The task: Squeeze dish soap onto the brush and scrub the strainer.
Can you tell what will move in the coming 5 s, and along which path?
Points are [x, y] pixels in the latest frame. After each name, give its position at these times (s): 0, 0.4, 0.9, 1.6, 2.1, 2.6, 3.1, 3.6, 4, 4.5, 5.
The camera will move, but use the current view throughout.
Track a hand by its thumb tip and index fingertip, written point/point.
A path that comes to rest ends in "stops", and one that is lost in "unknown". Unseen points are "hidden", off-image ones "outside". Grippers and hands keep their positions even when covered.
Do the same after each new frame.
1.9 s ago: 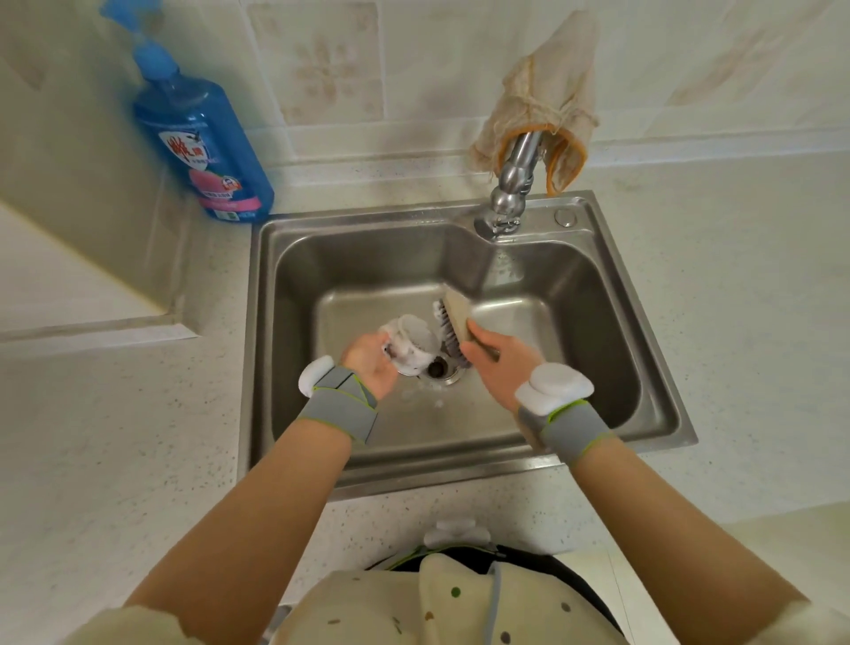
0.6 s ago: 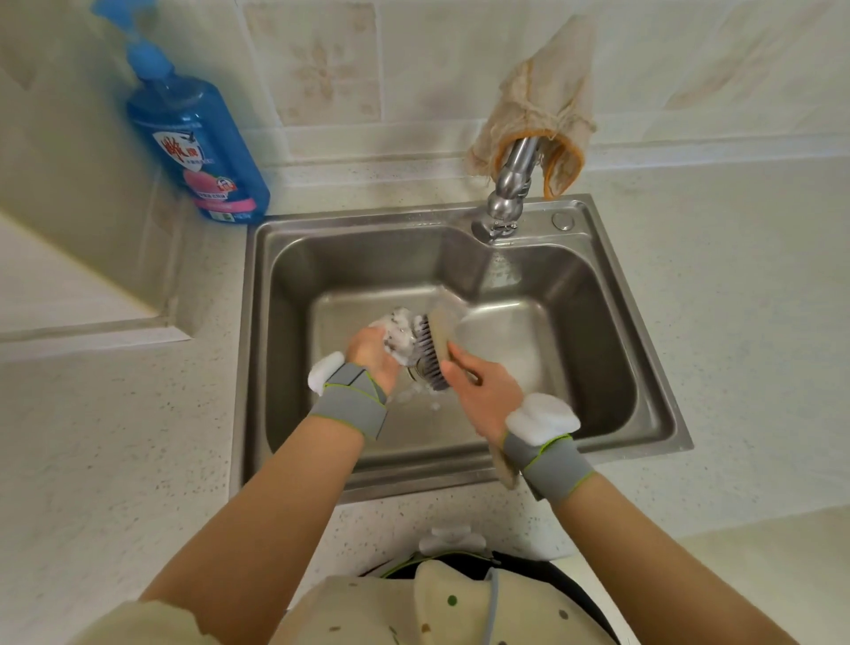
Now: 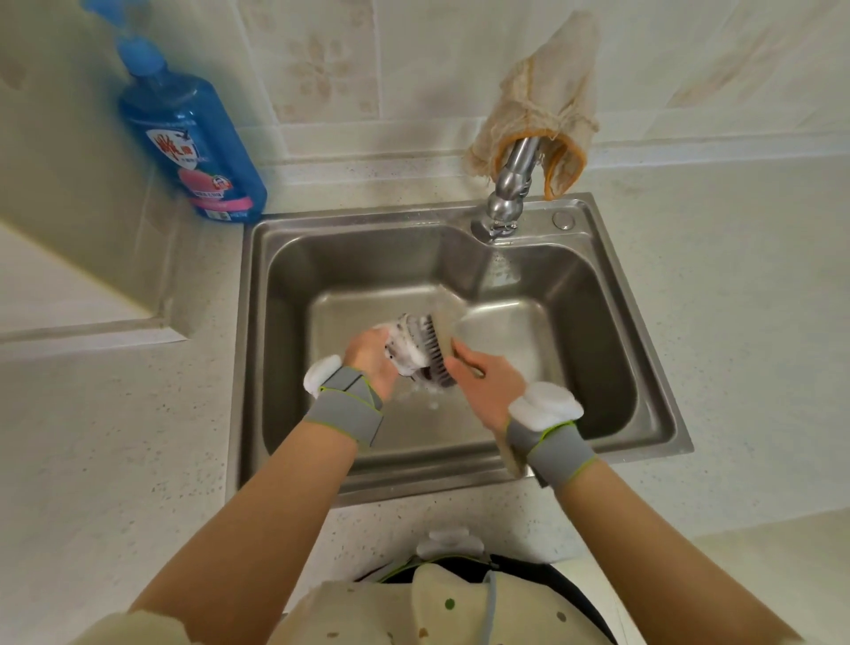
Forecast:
metal sink strainer basket: [406, 346] [396, 351] [409, 348] [415, 338] [411, 339] [440, 358] [444, 359] [407, 330] [404, 339] [405, 335] [411, 320]
beige scrub brush: [440, 348] [421, 339] [441, 348] [443, 339] [449, 348] [474, 352] [479, 356] [448, 348] [434, 339] [432, 344] [425, 353]
left hand: [385, 331]/[402, 325] [385, 336]/[404, 333] [391, 336]/[415, 336] [406, 330]/[418, 331] [391, 330]/[412, 329] [458, 357]/[443, 360] [462, 387]/[439, 326] [409, 300]/[405, 312] [413, 299]/[417, 331] [418, 298]/[413, 330] [422, 280]/[417, 309]
right hand: [440, 357]/[446, 334] [430, 347]/[435, 325] [445, 359]/[449, 339] [446, 345]/[453, 321] [459, 349]/[455, 343] [476, 336]/[462, 360] [462, 379]/[461, 377] [461, 348]/[460, 345] [452, 355]/[446, 315] [442, 362]/[442, 325] [428, 361]/[433, 344]

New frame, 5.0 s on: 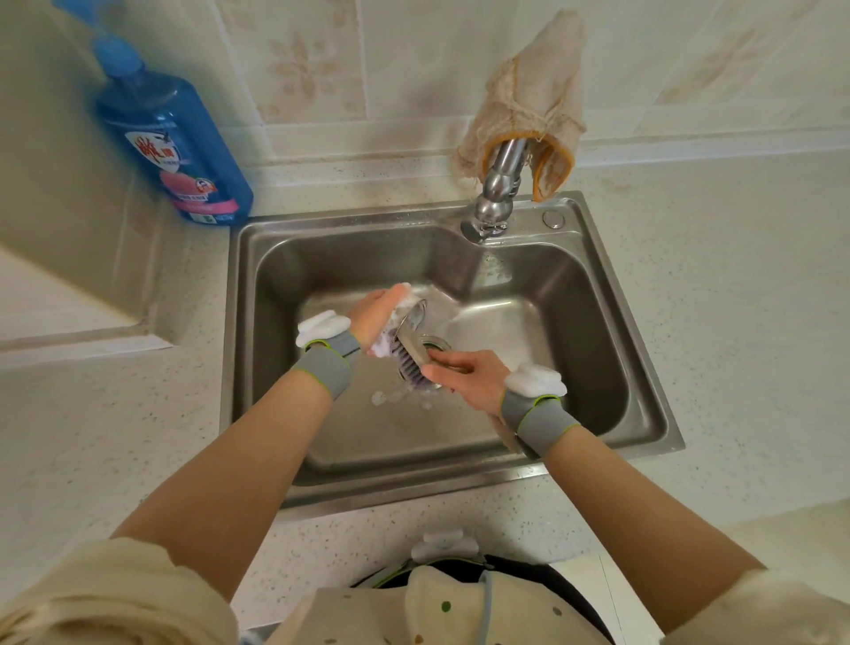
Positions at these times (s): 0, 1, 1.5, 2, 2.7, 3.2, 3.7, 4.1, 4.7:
metal sink strainer basket: [401, 323] [413, 337] [413, 334] [407, 342] [407, 330] [403, 341] [406, 343] [408, 330] [410, 325]
beige scrub brush: [416, 356] [444, 353] [439, 343] [436, 340] [439, 344] [433, 341] [434, 349] [418, 363] [425, 362]
left hand: [411, 283]/[408, 312] [423, 316]/[424, 337] [419, 302]/[395, 350] [415, 307]/[401, 354] [416, 298]/[423, 322] [414, 307]/[406, 353] [421, 312]/[405, 351] [419, 299]/[407, 340] [416, 306]/[411, 334]
right hand: [419, 365]/[423, 347] [440, 367]/[444, 337] [444, 358]/[440, 317] [447, 349]/[442, 311] [442, 357]/[443, 324] [445, 353]/[446, 317] [444, 363]/[445, 329] [427, 374]/[429, 358] [433, 363]/[434, 350]

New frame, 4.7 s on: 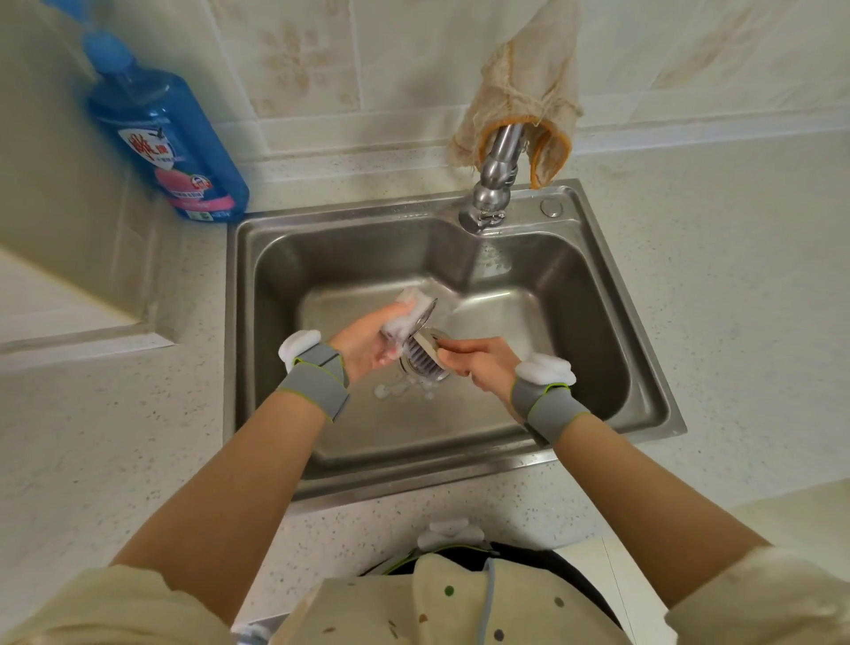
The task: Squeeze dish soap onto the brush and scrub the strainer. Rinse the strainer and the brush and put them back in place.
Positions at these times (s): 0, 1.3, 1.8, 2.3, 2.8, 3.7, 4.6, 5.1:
metal sink strainer basket: [410, 317] [403, 329] [401, 333] [397, 317] [417, 324] [432, 320] [450, 289] [458, 292]
beige scrub brush: [426, 354] [431, 323] [424, 329] [443, 326] [457, 334] [460, 233] [443, 214] [442, 213]
left hand: [416, 298]/[412, 326] [410, 303]/[419, 327] [400, 303]/[417, 331] [389, 294]/[415, 314] [422, 292]/[423, 312] [431, 298]/[431, 307] [450, 269]/[445, 288] [463, 268]/[457, 284]
right hand: [434, 354]/[435, 341] [438, 333]/[449, 320] [437, 342]/[445, 327] [449, 341]/[458, 327] [464, 345]/[467, 340] [491, 253]/[492, 231] [496, 224]/[498, 222] [496, 224]/[498, 225]

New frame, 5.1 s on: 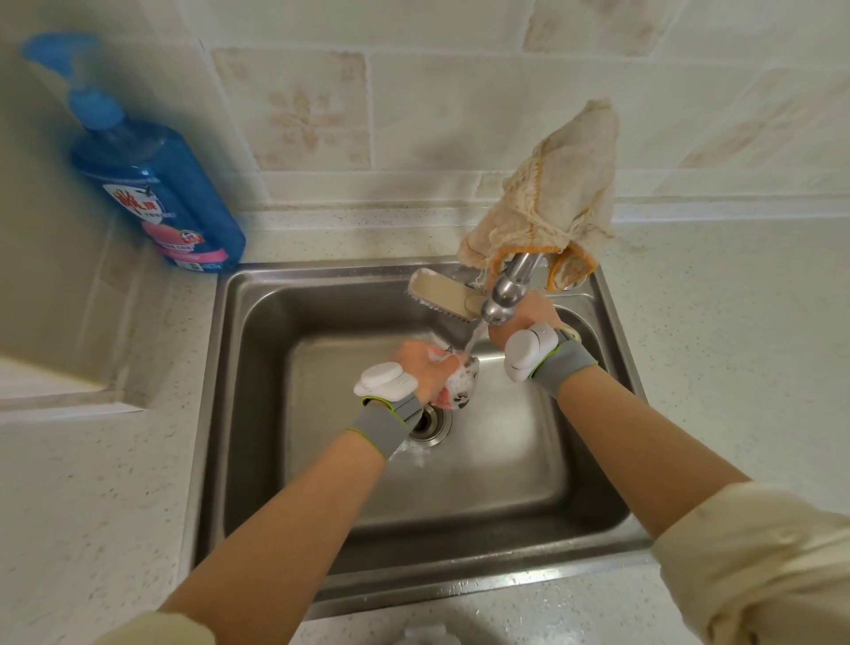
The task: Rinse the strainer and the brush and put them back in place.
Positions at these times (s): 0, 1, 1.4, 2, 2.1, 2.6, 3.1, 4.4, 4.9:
metal sink strainer basket: [458, 380] [463, 375] [476, 372] [469, 366] [461, 368] [445, 367] [450, 380] [443, 370] [448, 373]
beige scrub brush: [448, 295] [499, 365] [508, 376] [490, 353] [481, 360] [466, 370] [449, 318] [485, 368] [488, 364]
left hand: [466, 355]/[458, 371] [466, 360]/[471, 361] [475, 364]/[484, 364] [444, 339]/[476, 353] [441, 341]/[470, 355] [438, 388]/[449, 375] [450, 383]/[454, 379] [443, 377]/[446, 364] [441, 371]/[451, 375]
right hand: [505, 309]/[507, 318] [509, 395]/[508, 360] [521, 407]/[524, 372] [502, 382]/[506, 350] [490, 390]/[493, 358] [483, 396]/[481, 366] [465, 350]/[466, 323] [491, 390]/[492, 368] [492, 389]/[495, 368]

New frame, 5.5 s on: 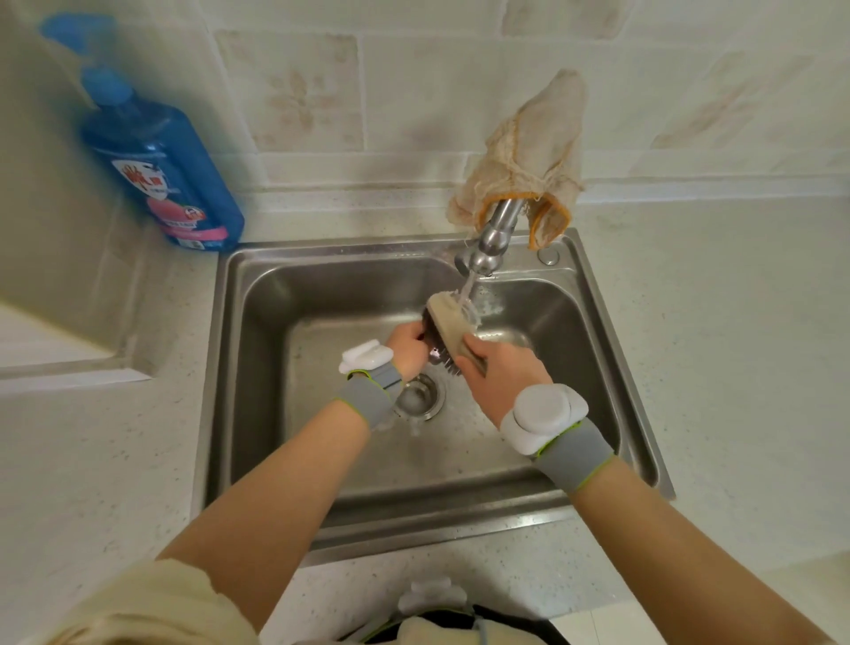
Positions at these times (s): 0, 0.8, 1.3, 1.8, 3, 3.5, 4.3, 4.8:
beige scrub brush: [450, 328] [465, 328] [469, 334] [466, 333] [474, 326] [468, 328] [459, 334] [459, 337]
left hand: [429, 342]/[445, 337] [446, 334]/[453, 339] [442, 347]/[451, 340] [440, 337]/[455, 330] [447, 331]/[449, 335] [436, 344]/[447, 332] [437, 346]/[447, 340] [430, 350]/[440, 337]
right hand: [463, 355]/[464, 337] [477, 354]/[479, 332] [481, 360]/[485, 339] [479, 358]/[482, 336] [480, 349]/[484, 327] [476, 349]/[479, 330] [472, 359]/[475, 336] [473, 360]/[475, 341]

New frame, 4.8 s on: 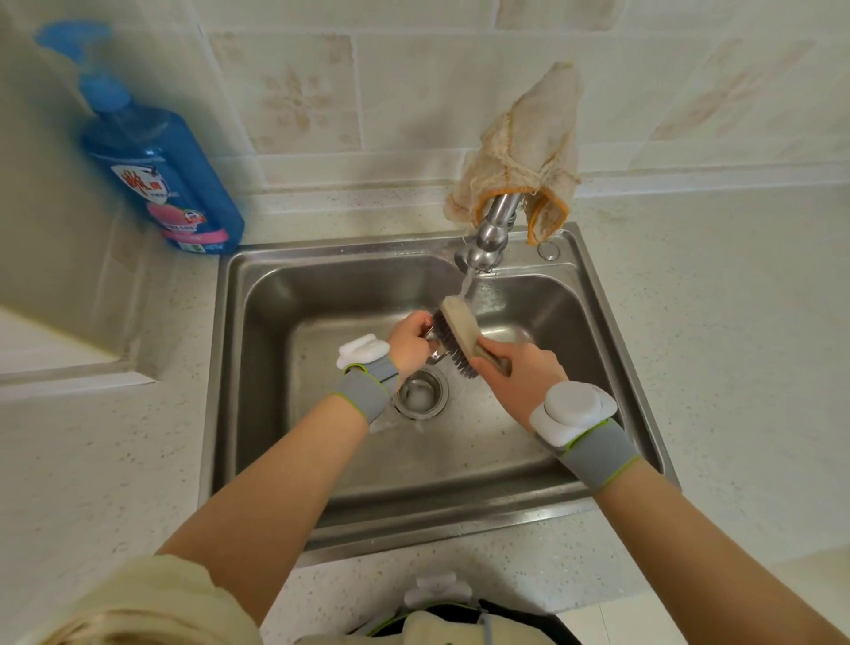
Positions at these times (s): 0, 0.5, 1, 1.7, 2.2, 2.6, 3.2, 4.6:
metal sink strainer basket: [434, 343] [435, 337] [458, 330] [442, 332] [443, 324] [475, 320] [429, 317] [448, 333]
beige scrub brush: [460, 334] [468, 330] [496, 320] [475, 318] [479, 315] [515, 333] [467, 321] [496, 342]
left hand: [431, 348]/[441, 335] [436, 334]/[443, 331] [446, 327]/[460, 327] [430, 309]/[449, 317] [427, 317]/[443, 316] [457, 316]/[473, 310] [410, 323]/[426, 315] [438, 351]/[452, 351]
right hand: [474, 356]/[476, 337] [479, 352]/[481, 332] [502, 341]/[509, 321] [479, 337]/[483, 319] [484, 334]/[490, 315] [520, 351]/[527, 334] [468, 345]/[476, 329] [476, 332]/[476, 358]

